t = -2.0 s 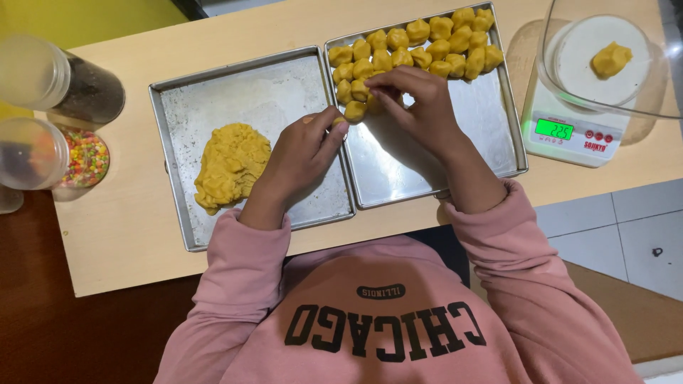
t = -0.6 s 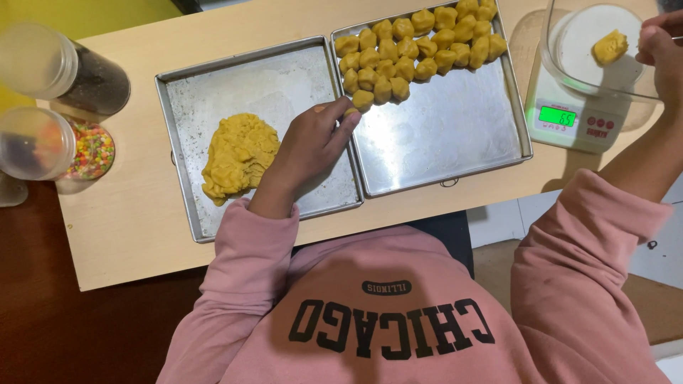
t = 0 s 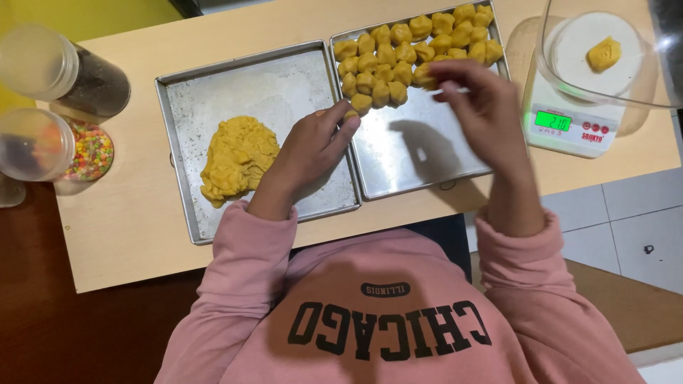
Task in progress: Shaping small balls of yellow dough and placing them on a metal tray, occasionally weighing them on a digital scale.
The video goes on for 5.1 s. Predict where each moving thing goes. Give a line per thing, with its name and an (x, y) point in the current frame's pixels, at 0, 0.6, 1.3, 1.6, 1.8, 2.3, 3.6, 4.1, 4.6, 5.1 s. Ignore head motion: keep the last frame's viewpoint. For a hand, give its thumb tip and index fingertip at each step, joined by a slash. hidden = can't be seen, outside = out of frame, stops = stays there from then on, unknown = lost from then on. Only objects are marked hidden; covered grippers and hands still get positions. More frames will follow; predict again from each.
small yellow dough ball: (603, 54) (603, 54) (598, 57) (597, 54) (598, 52) (600, 56) (606, 53) (606, 53) (606, 53) (636, 8)
small yellow dough scrap: (350, 114) (335, 107) (345, 113) (346, 110) (347, 109) (345, 108) (349, 114) hidden hidden hidden
left hand: (357, 118)/(347, 133) (343, 108)/(353, 124) (348, 116)/(350, 116) (349, 116)/(353, 113) (349, 116)/(354, 112) (345, 114)/(353, 108) (348, 114)/(354, 119) (351, 113)/(356, 120) (349, 119)/(352, 125) (346, 114)/(354, 124)
right hand: (445, 84)/(434, 66) (368, 123)/(346, 95) (596, 63)/(618, 51) (596, 61)/(611, 57) (598, 62)/(612, 56) (628, 58)/(616, 54) (371, 125)/(349, 101) (374, 122)/(350, 102) (584, 30)/(590, 5) (614, 13)/(629, 9)

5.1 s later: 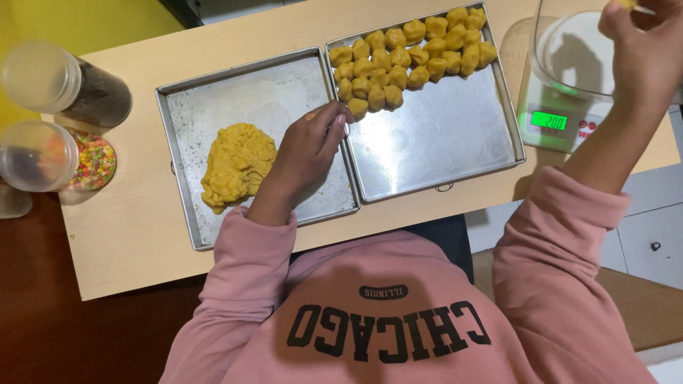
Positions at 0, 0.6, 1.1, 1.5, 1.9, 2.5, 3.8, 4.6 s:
small yellow dough ball: (626, 4) (511, 40) (431, 65) (417, 75) (412, 86) stops
small yellow dough scrap: hidden hidden (325, 102) (221, 152) hidden hidden hidden hidden
oblong yellow dough piece: hidden hidden hidden hidden hidden hidden (282, 125) (311, 112)
left hand: (340, 117)/(349, 127) (341, 115)/(348, 125) (332, 103)/(334, 93) (242, 140)/(237, 124) (228, 163)/(206, 127) (210, 200)/(184, 151) (217, 185)/(201, 135) (239, 174)/(241, 132)
right hand: (606, 10)/(622, 5) outside/(476, 50) (422, 74)/(425, 53) (406, 83)/(412, 68) (263, 150)/(244, 128) (225, 178)/(206, 164) (280, 78)/(271, 97) (301, 64)/(302, 99)

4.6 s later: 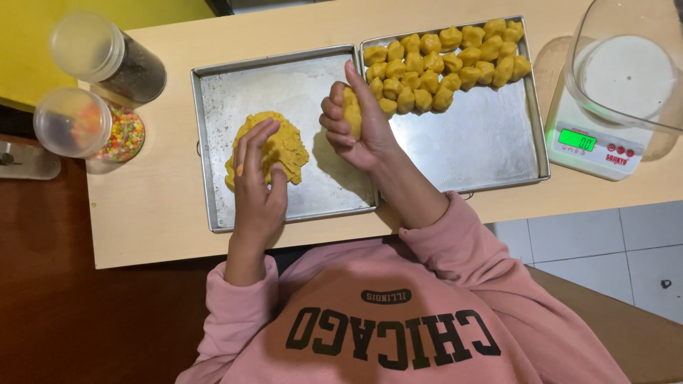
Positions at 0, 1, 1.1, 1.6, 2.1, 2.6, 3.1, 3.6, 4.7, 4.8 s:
oblong yellow dough piece: (351, 113) (431, 73) (402, 57) (370, 82) (399, 57) (670, 40) (642, 79) stops
yellow dough lump: hidden hidden hidden hidden (367, 86) (368, 94) (369, 95) (364, 96) (380, 102) (368, 96)
left hand: (272, 166)/(280, 125) (369, 86)/(375, 55) (376, 88)/(369, 50) (370, 89)/(372, 78) (363, 85)/(371, 78) (364, 93)/(370, 82) (376, 101)/(376, 80) (377, 96)/(371, 83) (386, 110)/(379, 93) (378, 102)/(368, 86)
right hand: (344, 65)/(341, 99) (447, 30)/(416, 65) (421, 50)/(397, 46) (376, 89)/(367, 77) (418, 55)/(398, 33) (681, 41)/outside (527, 27)/(531, 27) (372, 96)/(361, 82) (423, 66)/(423, 61) (525, 18)/(531, 31)

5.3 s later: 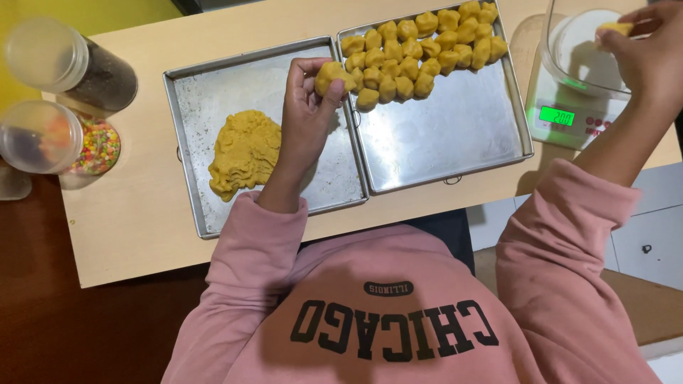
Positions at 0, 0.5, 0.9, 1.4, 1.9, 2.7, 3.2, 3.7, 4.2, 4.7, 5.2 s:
oblong yellow dough piece: (614, 31) (449, 67) (441, 73) (439, 78) stops
yellow dough lump: (333, 78) (334, 80) (339, 77) (348, 79) (351, 88) (386, 64) (594, 4) (602, 52) stops
small yellow dough scrap: hidden hidden hidden hidden hidden (351, 88) (360, 98) (361, 101) (349, 85) (344, 76) (346, 83)
left hand: (341, 80)/(330, 68) (340, 81)/(333, 68) (343, 80)/(338, 65) (353, 84)/(346, 63) (353, 90)/(342, 80) (352, 85)/(347, 82) (360, 97)/(353, 91) (363, 99)/(358, 88) (355, 93)/(348, 83) (351, 86)/(341, 67) (356, 90)/(348, 80)
right hand: (593, 37)/(620, 25) (442, 72)/(448, 54) (445, 78)/(447, 65) (434, 88)/(442, 73) (350, 106)/(341, 69) (388, 68)/(378, 45) (595, 17)/(590, 8) (515, 35)/(511, 20) (354, 98)/(351, 82) (364, 83)/(360, 79) (355, 94)/(355, 78)

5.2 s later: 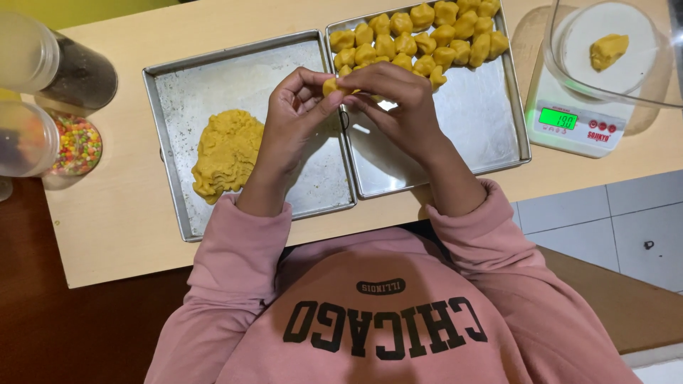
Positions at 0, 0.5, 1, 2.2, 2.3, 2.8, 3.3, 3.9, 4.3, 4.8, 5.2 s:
small yellow dough scrap: (332, 87) (333, 89) (338, 93) (338, 93) (336, 92) (351, 102) (343, 94) (345, 98) (345, 99) (346, 98) (355, 100)
left hand: (342, 96)/(334, 83) (336, 93)/(332, 81) (341, 100)/(336, 85) (336, 92)/(338, 74) (336, 94)/(336, 73) (352, 107)/(347, 92) (345, 97)/(343, 74) (347, 102)/(346, 84) (347, 103)/(347, 85) (347, 102)/(348, 85) (351, 103)/(358, 84)
right hand: (342, 99)/(341, 83) (401, 63)/(401, 47) (638, 38)/(649, 34) unknown

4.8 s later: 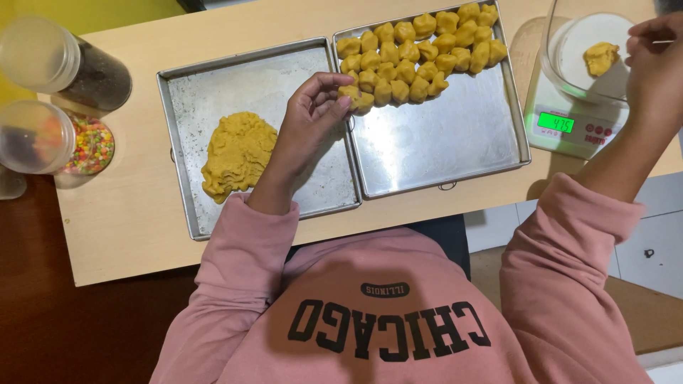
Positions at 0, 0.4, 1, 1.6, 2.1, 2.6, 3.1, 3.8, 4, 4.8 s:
yellow dough lump: (601, 59) (601, 59) (601, 59) (597, 60) (595, 61) (605, 14) (372, 62) (367, 70) (361, 69) (365, 78)
small yellow dough scrap: (349, 96) (357, 98) (347, 96) (340, 92) (346, 98) (348, 97) (341, 82) (343, 83) (336, 81) (339, 93)
left hand: (350, 100)/(350, 83) (353, 100)/(360, 83) (343, 86)/(359, 79) (333, 86)/(344, 76) (343, 95)/(350, 78) (354, 107)/(348, 85) (345, 92)/(340, 72) (346, 95)/(340, 77) (340, 91)/(333, 73) (348, 92)/(348, 90)
right hand: (638, 43)/(632, 34) (401, 66)/(390, 56) (349, 93)/(344, 80) (588, 6)/(585, 2) (599, 52)/(602, 47) (610, 13)/(635, 4) (364, 66)/(359, 57) (356, 78)/(348, 67) (365, 72)/(354, 64) (350, 89)/(346, 75)

